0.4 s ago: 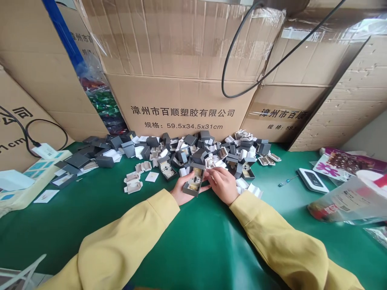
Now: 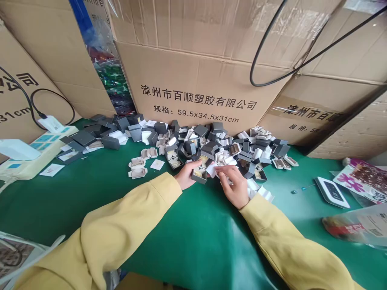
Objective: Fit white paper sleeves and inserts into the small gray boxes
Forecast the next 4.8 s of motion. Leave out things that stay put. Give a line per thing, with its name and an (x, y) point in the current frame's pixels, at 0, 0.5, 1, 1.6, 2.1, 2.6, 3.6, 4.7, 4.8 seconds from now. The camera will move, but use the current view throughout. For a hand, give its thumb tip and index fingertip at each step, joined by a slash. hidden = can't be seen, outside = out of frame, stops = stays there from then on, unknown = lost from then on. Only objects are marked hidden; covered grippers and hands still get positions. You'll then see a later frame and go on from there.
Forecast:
small gray hinged box: (201, 170) (203, 170) (204, 176) (209, 172) stops
left hand: (204, 159)/(212, 160) (206, 160)/(213, 162) (210, 164)/(215, 164) (211, 162)/(212, 161) (213, 160)/(213, 161) (213, 164)/(214, 159) (210, 176)/(214, 161) stops
right hand: (222, 173)/(217, 171) (220, 170)/(218, 162) (220, 169)/(218, 169) (215, 171)/(210, 171) (214, 169)/(209, 166) (213, 169)/(209, 168) (213, 170)/(210, 170) stops

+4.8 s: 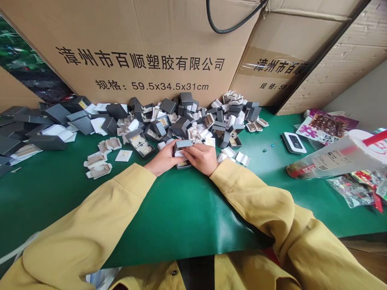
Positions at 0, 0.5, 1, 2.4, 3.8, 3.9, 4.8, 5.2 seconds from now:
small gray hinged box: (183, 155) (183, 156) (181, 155) (177, 151) (175, 150) (175, 150) (176, 156) (182, 153)
small white paper card: (180, 154) (180, 154) (179, 153) (177, 152) (174, 147) (174, 148) (176, 155) (182, 154)
white paper sleeve: hidden hidden hidden hidden hidden hidden (209, 130) (202, 138)
left hand: (186, 160)/(187, 146) (186, 160)/(188, 146) (186, 161)/(188, 147) (181, 143)/(182, 142) (183, 152)/(176, 143) (181, 150)/(177, 142) (180, 148)/(183, 144) (180, 151)/(186, 141)
right hand: (184, 152)/(186, 154) (183, 151)/(188, 154) (184, 151)/(184, 153) (180, 164)/(179, 157) unknown

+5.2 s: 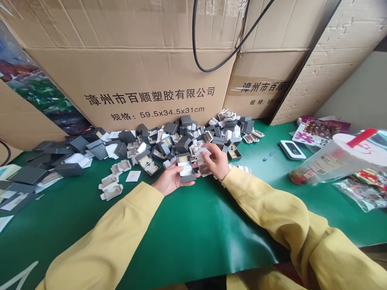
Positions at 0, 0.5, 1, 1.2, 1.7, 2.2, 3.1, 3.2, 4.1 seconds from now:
white paper sleeve: (203, 154) (194, 154) (193, 161) (192, 158) (195, 157) (191, 159) (189, 161) (190, 161) (183, 160)
left hand: (184, 167)/(189, 157) (182, 161)/(194, 162) (180, 160)/(193, 163) (180, 161)/(191, 163) (182, 158)/(194, 159) (184, 158)/(195, 160) (185, 158)/(195, 161) (185, 158)/(195, 161) (185, 160)/(185, 148)
right hand: (202, 153)/(200, 149) (199, 153)/(201, 154) (197, 155)/(196, 155) (196, 158)/(196, 150) (197, 157)/(198, 153) (196, 157)/(196, 157) (195, 158)/(191, 160) (196, 158)/(193, 159) (201, 165)/(187, 162)

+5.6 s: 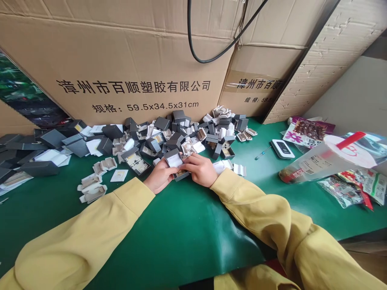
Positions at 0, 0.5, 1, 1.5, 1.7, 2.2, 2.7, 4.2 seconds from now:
small gray hinged box: (177, 164) (176, 164) (175, 162) (173, 158) (173, 157) (174, 157) stops
white die-cut insert with flaps: hidden (190, 149) (191, 147) (194, 149) (193, 152) (192, 149) (183, 157) (192, 150)
left hand: (182, 169)/(182, 151) (180, 166)/(183, 152) (174, 166)/(179, 153) (176, 165)/(175, 150) (177, 166)/(173, 152) (177, 166)/(173, 154) (181, 169)/(175, 155) (182, 167)/(176, 153)
right hand: (192, 167)/(180, 169) (186, 154)/(184, 146) (196, 148)/(195, 144) (197, 146)/(194, 140) (191, 159)/(189, 148) (191, 157)/(191, 143) (180, 169)/(183, 148) (191, 157)/(193, 141)

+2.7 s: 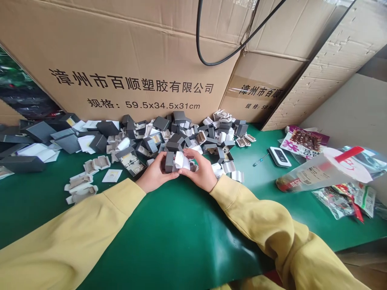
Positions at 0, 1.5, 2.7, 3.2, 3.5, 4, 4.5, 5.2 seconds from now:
small gray hinged box: (174, 163) (174, 162) (181, 178) (179, 178) (179, 178) (178, 182) (177, 191) (177, 191)
white die-cut insert with flaps: (182, 161) (192, 153) (191, 155) (191, 155) (191, 156) (192, 155) (187, 160) (185, 162)
left hand: (179, 173)/(173, 158) (180, 171)/(174, 155) (183, 187)/(186, 161) (183, 186)/(184, 157) (183, 186)/(185, 157) (177, 190)/(183, 162) (172, 185)/(176, 160) (180, 174)/(182, 169)
right hand: (178, 173)/(183, 151) (191, 161)/(193, 144) (193, 158)/(191, 144) (195, 155)/(191, 144) (194, 159)/(191, 145) (198, 155)/(192, 143) (194, 159)/(187, 147) (187, 168)/(183, 154)

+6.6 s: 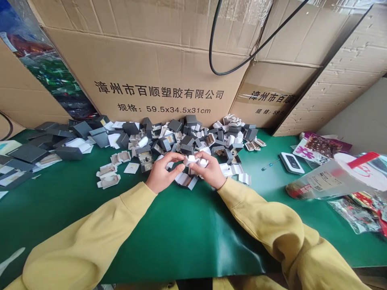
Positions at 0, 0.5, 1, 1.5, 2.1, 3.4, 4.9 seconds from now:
white die-cut insert with flaps: (195, 162) (190, 169) (187, 172) (186, 173) (183, 172) (186, 163) (188, 163)
left hand: (185, 166)/(183, 158) (182, 172)/(182, 174) (177, 177)/(179, 182) (176, 176)/(176, 184) (173, 175)/(176, 180) (179, 169)/(176, 165) (184, 165)/(184, 163)
right hand: (189, 165)/(194, 161) (192, 172)/(191, 172) (196, 181)/(190, 176) (193, 180)/(191, 180) (195, 178)/(192, 180) (193, 168)/(190, 155) (191, 171)/(182, 158)

